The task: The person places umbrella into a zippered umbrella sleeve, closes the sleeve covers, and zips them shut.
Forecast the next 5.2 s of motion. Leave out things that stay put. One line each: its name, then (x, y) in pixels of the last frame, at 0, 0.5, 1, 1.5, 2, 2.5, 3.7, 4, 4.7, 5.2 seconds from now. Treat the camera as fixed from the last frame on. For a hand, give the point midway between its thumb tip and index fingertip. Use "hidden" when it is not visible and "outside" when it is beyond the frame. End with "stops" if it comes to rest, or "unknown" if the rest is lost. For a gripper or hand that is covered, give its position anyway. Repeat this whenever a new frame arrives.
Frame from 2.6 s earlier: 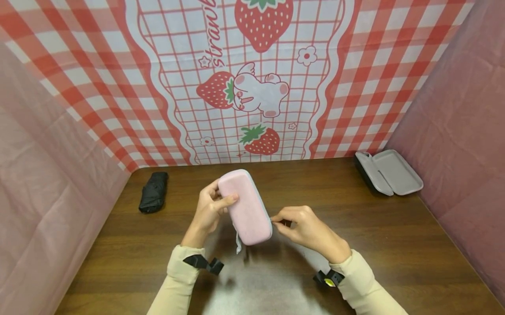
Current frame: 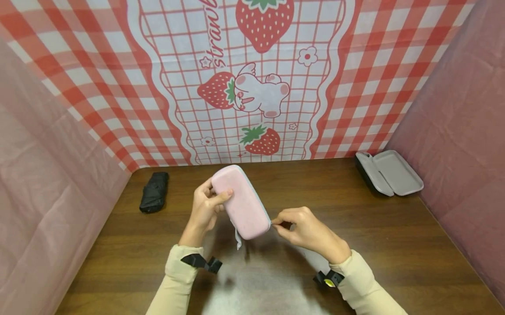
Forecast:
pink zippered umbrella case: (241, 202) (241, 202) (241, 201) (249, 203) (251, 202) (254, 201) (260, 213) (259, 217) (261, 224) (260, 226)
left hand: (235, 184) (235, 184) (235, 183) (242, 187) (243, 187) (245, 190) (246, 192) (259, 202) (272, 218) (267, 228)
right hand: (278, 226) (278, 228) (277, 227) (272, 219) (275, 219) (279, 216) (282, 211) (277, 213) (275, 216) (272, 217)

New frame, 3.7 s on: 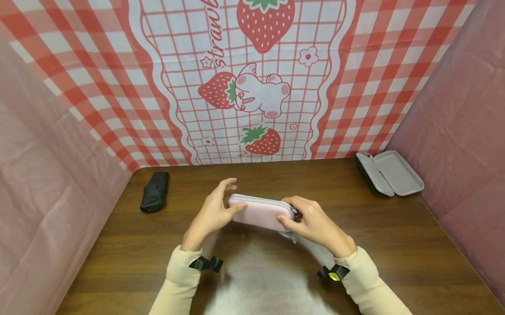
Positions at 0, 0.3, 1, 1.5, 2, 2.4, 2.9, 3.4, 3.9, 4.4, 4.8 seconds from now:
pink zippered umbrella case: (260, 213) (260, 217) (261, 224) (261, 226) (261, 229) (261, 230) (260, 231) (259, 231) (253, 226) stops
left hand: (246, 191) (259, 202) (272, 218) (268, 228) (268, 231) (268, 231) (267, 232) (267, 231) (261, 224) stops
right hand: (282, 211) (278, 213) (276, 216) (273, 217) (275, 218) (279, 218) (281, 217) (282, 217) (284, 215) stops

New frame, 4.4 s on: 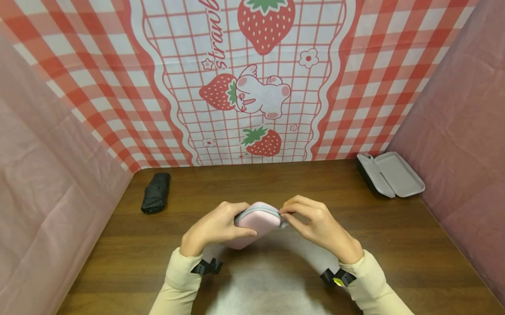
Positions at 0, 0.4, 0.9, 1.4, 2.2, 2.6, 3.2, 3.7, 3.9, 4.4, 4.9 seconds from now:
right hand: (286, 214) (287, 214) (286, 215) (287, 216) (290, 218) (291, 218) (289, 220) (286, 224) (285, 225) (275, 213) (278, 220)

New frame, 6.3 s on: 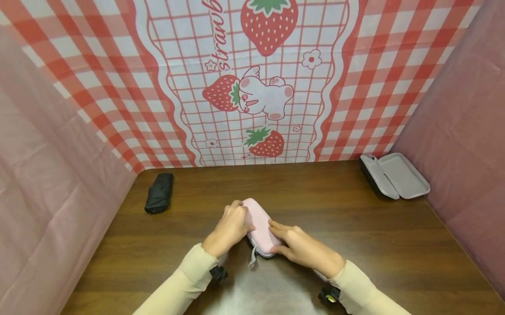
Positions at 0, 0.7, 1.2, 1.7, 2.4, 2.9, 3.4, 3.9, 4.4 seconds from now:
pink zippered umbrella case: (260, 227) (252, 206) (248, 195) (245, 187) (243, 181) stops
left hand: (256, 221) (247, 201) (244, 195) (243, 188) (242, 180) (243, 177) (252, 187) (268, 200) (286, 209)
right hand: (274, 236) (264, 221) (257, 206) (252, 198) (249, 191) (250, 194) (261, 195) (289, 194) (326, 184)

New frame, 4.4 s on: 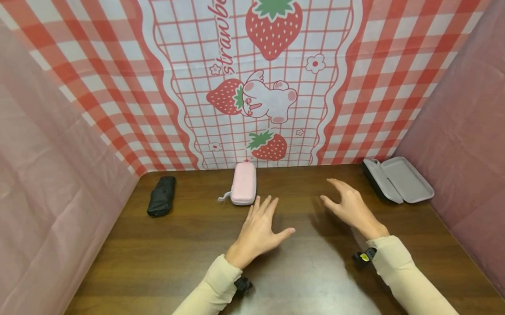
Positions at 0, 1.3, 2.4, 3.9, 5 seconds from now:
black case with gray lining: (398, 180) (395, 180) (373, 186) (329, 213) (302, 229)
left hand: (289, 212) (326, 223) (321, 221) (315, 215) (281, 227)
right hand: (329, 187) (410, 174) (403, 190) (356, 205) (328, 221)

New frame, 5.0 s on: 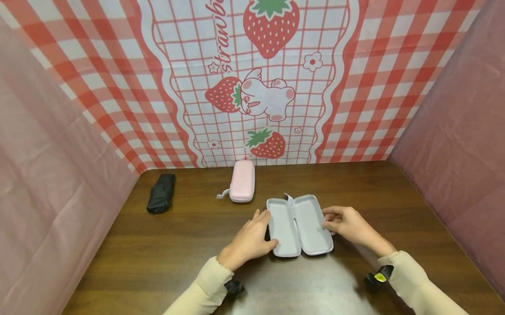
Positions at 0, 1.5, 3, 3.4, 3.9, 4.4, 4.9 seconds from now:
black case with gray lining: (299, 226) (273, 232) (273, 232) (272, 233) stops
black folded umbrella: (162, 193) (162, 193) (162, 193) (165, 192) (173, 196) (179, 202) (189, 208)
left hand: (279, 224) (240, 209) (159, 185) (162, 193) (174, 198) (180, 205) (190, 208)
right hand: (325, 218) (300, 223) stops

